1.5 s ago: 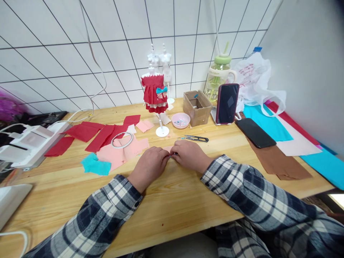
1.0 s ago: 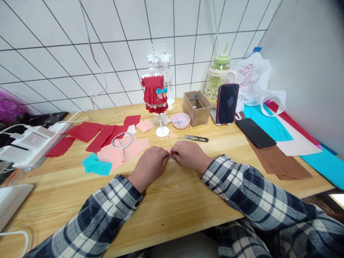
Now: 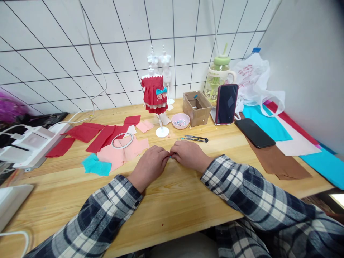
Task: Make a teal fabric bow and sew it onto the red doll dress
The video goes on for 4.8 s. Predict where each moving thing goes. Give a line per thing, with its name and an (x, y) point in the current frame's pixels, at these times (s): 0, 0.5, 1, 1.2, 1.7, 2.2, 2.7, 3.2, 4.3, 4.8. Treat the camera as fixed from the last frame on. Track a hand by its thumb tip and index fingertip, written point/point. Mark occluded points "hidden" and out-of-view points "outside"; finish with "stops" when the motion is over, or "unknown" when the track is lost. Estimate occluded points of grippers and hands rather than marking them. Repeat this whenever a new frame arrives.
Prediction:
right hand: (172, 156)/(173, 156) (172, 156)/(173, 156) (172, 156)/(173, 156) (172, 156)/(173, 155) (173, 156)/(173, 155) (171, 155)/(172, 154) (172, 155)/(174, 156) (174, 152)/(175, 152) (184, 142)/(182, 142) (184, 142)/(181, 143)

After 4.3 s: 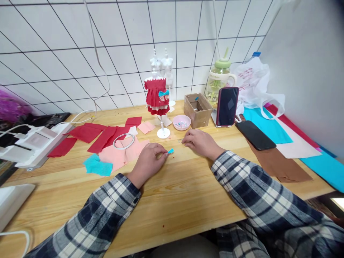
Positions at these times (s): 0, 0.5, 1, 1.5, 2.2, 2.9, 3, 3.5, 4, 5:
small teal fabric bow piece: (170, 152) (170, 152) (170, 152) (170, 152) (170, 152) (179, 164) (179, 164) (175, 161) (167, 147) (161, 142)
thin teal tie strip: hidden hidden hidden hidden (184, 142) (177, 151) (176, 153) hidden hidden hidden
left hand: (168, 154)/(168, 155) (168, 154)/(168, 155) (168, 154)/(168, 155) (168, 154)/(168, 155) (167, 154)/(168, 155) (175, 164)/(177, 165) (176, 165)/(176, 166) (172, 160)/(173, 161) (164, 149)/(164, 150) (162, 145)/(164, 145)
right hand: (185, 144)/(183, 143) (185, 144)/(182, 144) (184, 144)/(182, 145) (184, 145)/(185, 146) (186, 142)/(185, 141) (179, 148)/(179, 149) (178, 150)/(178, 151) (180, 147)/(181, 149) (181, 146)/(181, 146) (177, 147)/(178, 146)

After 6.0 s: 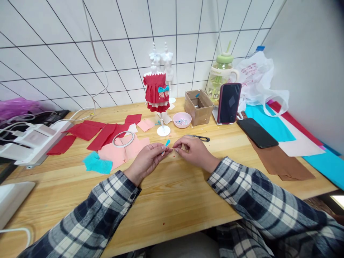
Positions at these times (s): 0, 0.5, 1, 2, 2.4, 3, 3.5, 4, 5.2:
small teal fabric bow piece: (167, 144) (171, 149) (171, 150) (174, 155) (170, 144) (171, 145) (171, 145) (172, 145) (168, 144)
left hand: (166, 147)/(166, 148) (170, 152)/(170, 153) (169, 154)/(169, 155) (171, 158)/(171, 159) (170, 146)/(169, 149) (169, 149)/(169, 151) (170, 149)/(170, 151) (172, 150)/(171, 151) (167, 146)/(168, 147)

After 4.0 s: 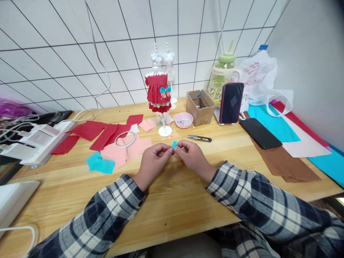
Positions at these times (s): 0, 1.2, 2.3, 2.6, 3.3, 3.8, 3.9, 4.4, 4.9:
small teal fabric bow piece: (174, 145) (170, 144) (173, 150) (174, 151) (175, 148) (175, 150) (175, 151) (177, 154) (180, 158)
left hand: (173, 150)/(173, 152) (169, 146)/(169, 147) (173, 159)/(171, 160) (171, 154)/(171, 157) (173, 151)/(172, 152) (172, 151)/(172, 152) (172, 152)/(173, 152) (174, 153)/(175, 153) (173, 158)/(178, 155)
right hand: (174, 148)/(175, 153) (173, 151)/(174, 151) (178, 157)/(180, 158) (176, 156)/(179, 158) (174, 151)/(175, 151) (178, 151)/(175, 151) (177, 153)/(176, 152) (177, 152)/(178, 154) (178, 150)/(175, 154)

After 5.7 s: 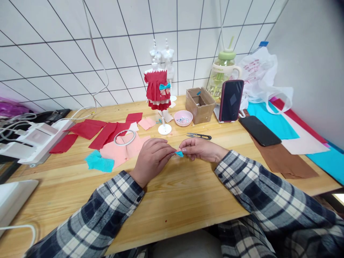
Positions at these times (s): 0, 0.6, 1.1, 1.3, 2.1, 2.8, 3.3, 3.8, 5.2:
small teal fabric bow piece: (180, 154) (182, 164) (179, 161) (180, 157) (179, 155) (177, 154) stops
left hand: (173, 154)/(175, 152) (177, 162)/(180, 162) (174, 159)/(175, 161) (175, 157)/(174, 159) (175, 155)/(176, 155) (173, 155)/(173, 156) (173, 154)/(173, 155) (173, 154)/(174, 153) (174, 155)/(176, 154)
right hand: (181, 152)/(179, 152) (181, 159)/(180, 160) (181, 156)/(178, 156) (182, 152)/(174, 148) (180, 155)/(177, 148) (176, 157)/(174, 153) (177, 155)/(175, 146) (178, 154)/(178, 153) (177, 153)/(176, 152)

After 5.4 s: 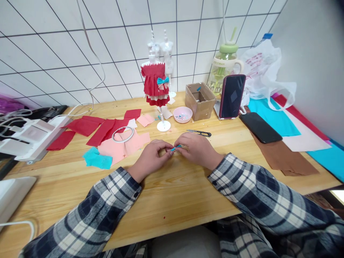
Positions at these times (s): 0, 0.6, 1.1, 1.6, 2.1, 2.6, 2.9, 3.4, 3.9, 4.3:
small teal fabric bow piece: (176, 148) (175, 150) (173, 146) (174, 146) (171, 146) (171, 149) (170, 147) (157, 137) (157, 140) (164, 144)
black thread snips: (199, 133) (199, 133) (199, 133) (199, 133) (199, 133) (199, 133) (195, 132) (178, 136) (166, 145) (169, 147)
left hand: (174, 152)/(175, 150) (172, 151)/(172, 153) (170, 148)/(171, 151) (170, 147)/(170, 151) (169, 147)/(169, 146) (173, 150)/(173, 151) (170, 148)/(169, 149) (161, 141)/(159, 141) (160, 146)/(158, 145) (166, 149)/(163, 151)
right hand: (177, 149)/(175, 147) (176, 152)/(174, 150) (176, 148)/(168, 139) (173, 151)/(170, 133) (174, 146)/(175, 145) (173, 147)/(175, 146) (195, 131)/(201, 127) (182, 139)/(178, 133) (168, 147)/(171, 152) (168, 148)/(171, 153)

